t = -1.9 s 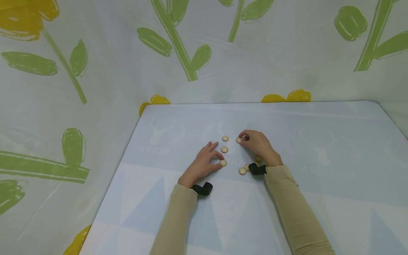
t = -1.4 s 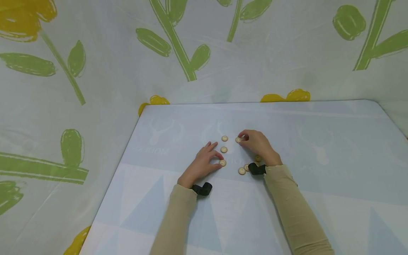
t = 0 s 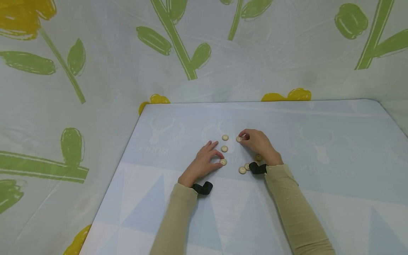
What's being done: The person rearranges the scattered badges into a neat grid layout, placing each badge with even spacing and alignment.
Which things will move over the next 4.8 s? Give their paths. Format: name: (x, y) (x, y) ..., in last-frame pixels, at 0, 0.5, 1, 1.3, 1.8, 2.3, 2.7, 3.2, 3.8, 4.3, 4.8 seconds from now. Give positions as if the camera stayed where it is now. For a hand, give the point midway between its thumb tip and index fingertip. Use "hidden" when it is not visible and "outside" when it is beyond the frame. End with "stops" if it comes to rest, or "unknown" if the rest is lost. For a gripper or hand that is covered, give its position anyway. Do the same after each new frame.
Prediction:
right hand: (239, 140) (239, 140) (239, 139) (242, 135) (248, 132) (253, 137) (254, 142) (252, 147) stops

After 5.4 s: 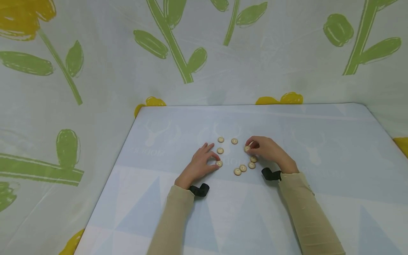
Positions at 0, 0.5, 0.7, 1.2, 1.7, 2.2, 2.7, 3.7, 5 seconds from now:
round cream badge: (247, 148) (244, 150) (241, 150) (237, 153) stops
right hand: (246, 150) (243, 151) (241, 151) (238, 153) (235, 155) stops

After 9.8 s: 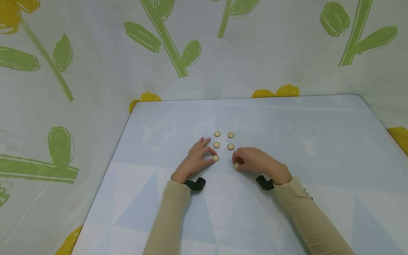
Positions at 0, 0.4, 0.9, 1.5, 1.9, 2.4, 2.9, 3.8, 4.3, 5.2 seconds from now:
round cream badge: (237, 166) (235, 165) (237, 160) (236, 157) (234, 157) (233, 158) stops
right hand: (235, 168) (233, 167) (235, 162) (234, 159) (233, 159) (231, 160) stops

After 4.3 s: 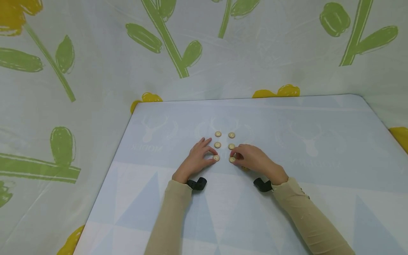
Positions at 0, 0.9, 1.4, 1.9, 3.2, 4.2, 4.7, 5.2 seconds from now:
round cream badge: (245, 168) (245, 168) (245, 168) (245, 168) (246, 167) (244, 165) (244, 163) (244, 157)
right hand: (231, 162) (231, 162) (231, 162) (232, 159) (242, 167) (241, 168) (241, 165) (241, 157)

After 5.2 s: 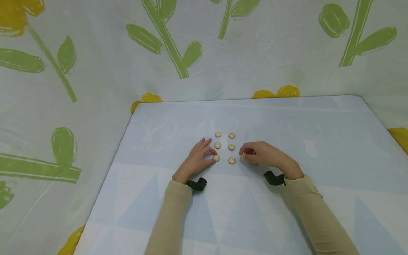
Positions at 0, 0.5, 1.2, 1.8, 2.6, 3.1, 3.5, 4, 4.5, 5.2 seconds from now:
round cream badge: (244, 157) (248, 148) (248, 139) (244, 136) stops
right hand: (241, 157) (246, 148) (247, 139) (243, 135) (242, 136) (243, 136) stops

